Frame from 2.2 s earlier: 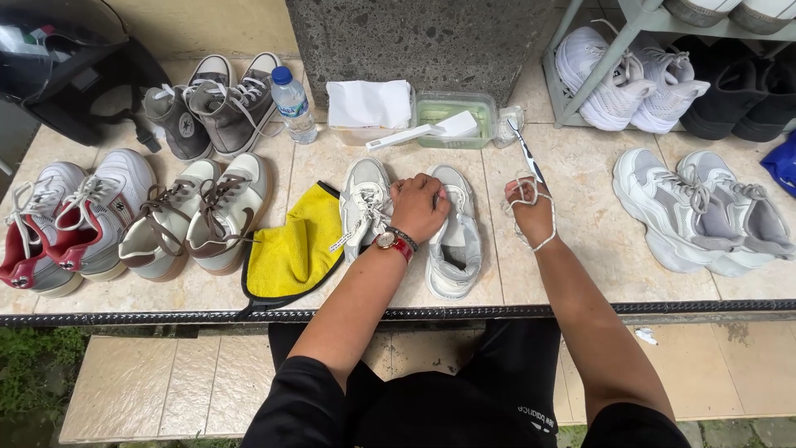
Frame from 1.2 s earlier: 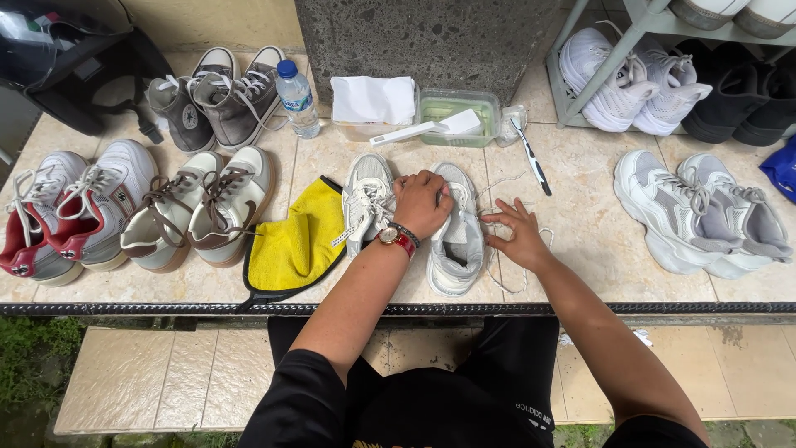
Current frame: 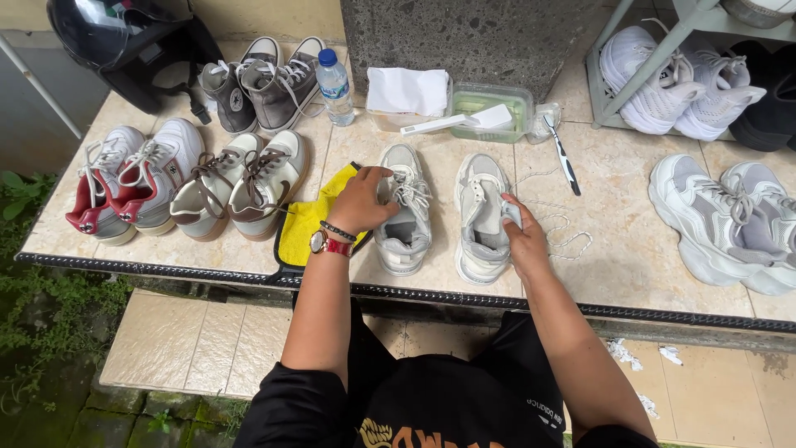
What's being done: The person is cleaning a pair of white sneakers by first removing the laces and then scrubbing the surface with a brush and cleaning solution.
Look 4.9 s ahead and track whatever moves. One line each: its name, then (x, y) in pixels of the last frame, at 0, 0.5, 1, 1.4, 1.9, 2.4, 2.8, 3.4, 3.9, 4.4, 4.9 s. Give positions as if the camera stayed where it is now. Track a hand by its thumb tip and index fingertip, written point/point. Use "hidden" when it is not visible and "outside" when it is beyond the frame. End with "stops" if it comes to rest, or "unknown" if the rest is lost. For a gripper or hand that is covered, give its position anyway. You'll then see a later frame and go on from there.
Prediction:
white and grey sneaker: (403, 209) (430, 216) stops
white shoelace: (408, 189) (434, 199) (442, 193) (449, 184) (455, 170) (439, 182) (452, 175) (451, 174) (457, 175) (450, 181) (436, 183)
left hand: (396, 207)/(389, 177) (416, 214)/(421, 190) (437, 195)/(435, 190) (436, 188)/(442, 175) (443, 190)/(443, 176) (441, 187)/(430, 172) (432, 182)/(433, 174) (432, 175)/(434, 171) (429, 186)/(436, 171) stops
right hand: (508, 221)/(507, 194) (508, 228)/(505, 197) (494, 187)/(495, 160) (451, 183)/(446, 175) (464, 152)/(464, 152) (437, 186)/(443, 175) (477, 158)/(474, 162) (452, 173)/(453, 171) (463, 165)/(479, 145) (459, 165)/(474, 160) (434, 197)/(442, 178)

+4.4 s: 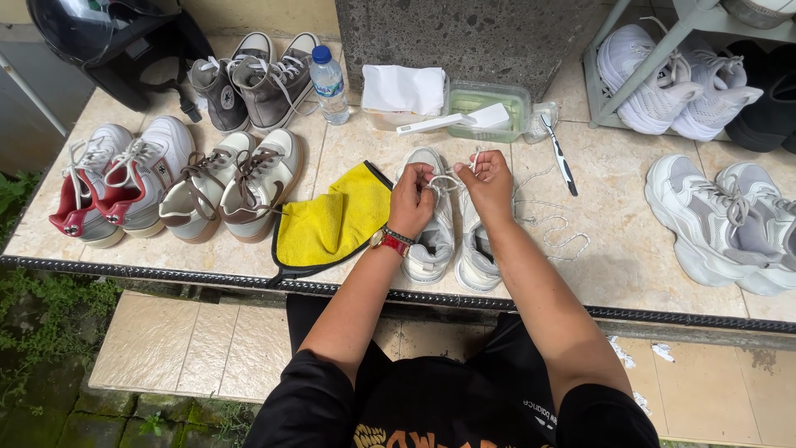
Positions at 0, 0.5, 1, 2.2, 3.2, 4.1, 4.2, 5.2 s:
white shoelace: (448, 180) (434, 183) (438, 188) (428, 183) (422, 181) (420, 196) (421, 195) (425, 192)
left hand: (424, 188)/(430, 169) (421, 188)/(434, 166) (419, 186)/(440, 152) (417, 191)/(415, 175) (340, 145)/(350, 144) (427, 212)/(433, 200) (424, 209)/(430, 199) (423, 199)/(419, 188)
right hand: (458, 164)/(473, 160) (432, 198)/(440, 178) (444, 196)/(440, 184) (436, 196)/(442, 178) (485, 163)/(485, 159) (439, 227)/(447, 191) (443, 226)/(450, 193) (449, 219)/(460, 211)

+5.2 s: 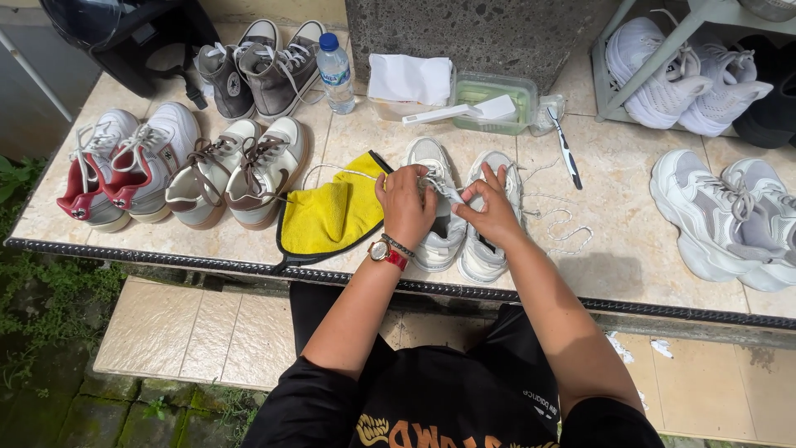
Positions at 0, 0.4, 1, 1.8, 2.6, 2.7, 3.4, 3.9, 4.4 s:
white shoelace: (430, 182) (432, 182) (434, 183) (433, 185) (414, 180) (415, 179) (417, 181) (420, 179) (425, 183)
left hand: (428, 189)/(425, 177) (432, 186)/(434, 185) (441, 194)/(442, 182) (443, 200)/(442, 191) (396, 176)/(377, 162) (420, 195)/(401, 185) (414, 201)/(418, 189) (416, 203)/(420, 193) (419, 202)/(413, 195)
right hand: (453, 209)/(464, 202) (454, 209)/(464, 203) (454, 210)/(463, 202) (455, 209)/(464, 202) (455, 209)/(464, 202) (455, 209)/(464, 200) (464, 208)/(462, 191) (437, 198)/(434, 179) (432, 207)/(431, 194)

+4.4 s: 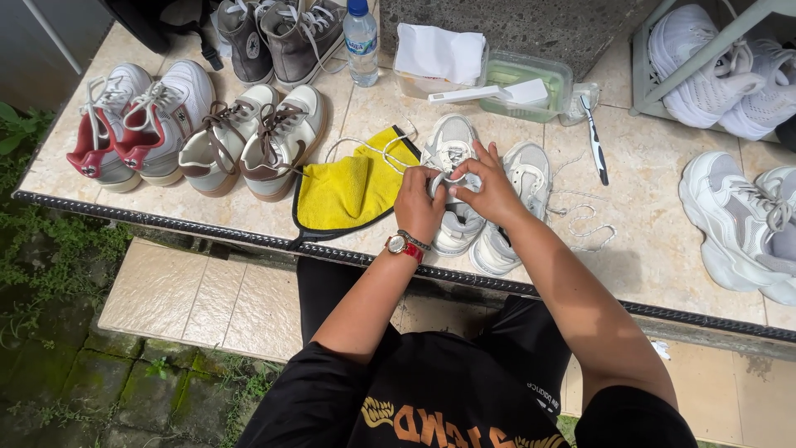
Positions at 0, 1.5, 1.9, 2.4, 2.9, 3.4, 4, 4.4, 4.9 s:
left hand: (439, 185)/(434, 178) (437, 188)/(431, 185) (436, 187)/(431, 185) (436, 187)/(432, 185) (436, 187)/(432, 184) (425, 185)/(421, 176) (454, 176)/(456, 170) (457, 177)/(458, 170) (414, 155)/(414, 158)
right hand: (452, 191)/(453, 178) (482, 161)/(479, 168) (493, 149)/(502, 138) (477, 168)/(474, 172) (521, 142)/(544, 131) (491, 191)/(489, 166) (479, 197)/(487, 189) stops

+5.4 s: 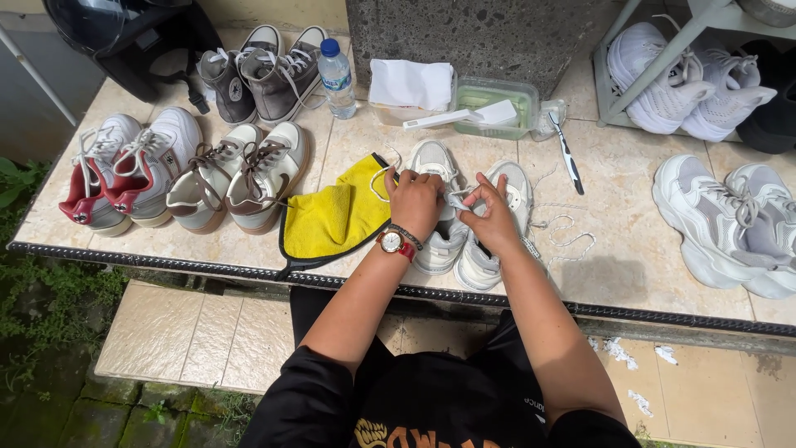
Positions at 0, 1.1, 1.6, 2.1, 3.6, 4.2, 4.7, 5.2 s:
white shoelace: (435, 183) (438, 182) (423, 180) (438, 179) (417, 178) (414, 184) (419, 185) (435, 185)
left hand: (437, 199)/(439, 193) (442, 194)/(438, 193) (416, 189)/(400, 179) (439, 194)/(438, 193) (404, 187)/(401, 190) (415, 216)/(415, 207) stops
right hand: (461, 215)/(467, 207) (460, 208)/(471, 204) (461, 209)/(470, 206) (460, 209)/(470, 205) (461, 210)/(471, 206) (469, 201)/(479, 198) (437, 203)/(433, 187) (491, 166)/(482, 163)

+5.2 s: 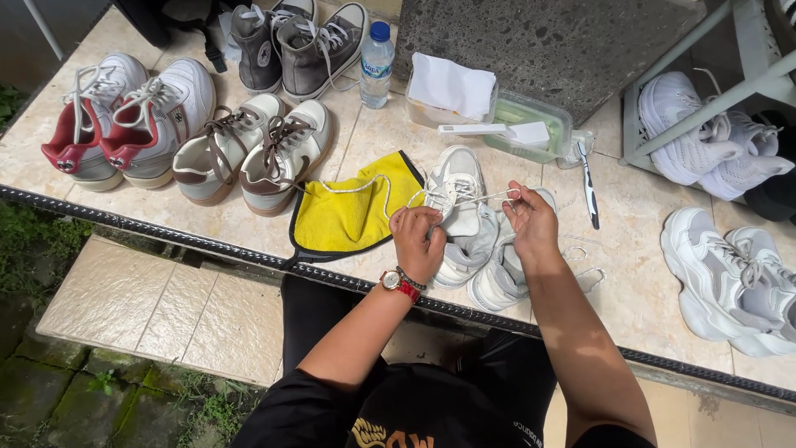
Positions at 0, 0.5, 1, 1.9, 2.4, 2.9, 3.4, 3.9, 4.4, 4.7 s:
right hand: (523, 189)/(513, 183) (456, 214)/(454, 212) (550, 191)/(555, 191) (502, 204)/(497, 210) (517, 189)/(534, 176) (491, 204)/(482, 196) (458, 205)/(458, 203) (456, 232)/(459, 220) (471, 218)/(462, 198) (463, 211)/(460, 207)

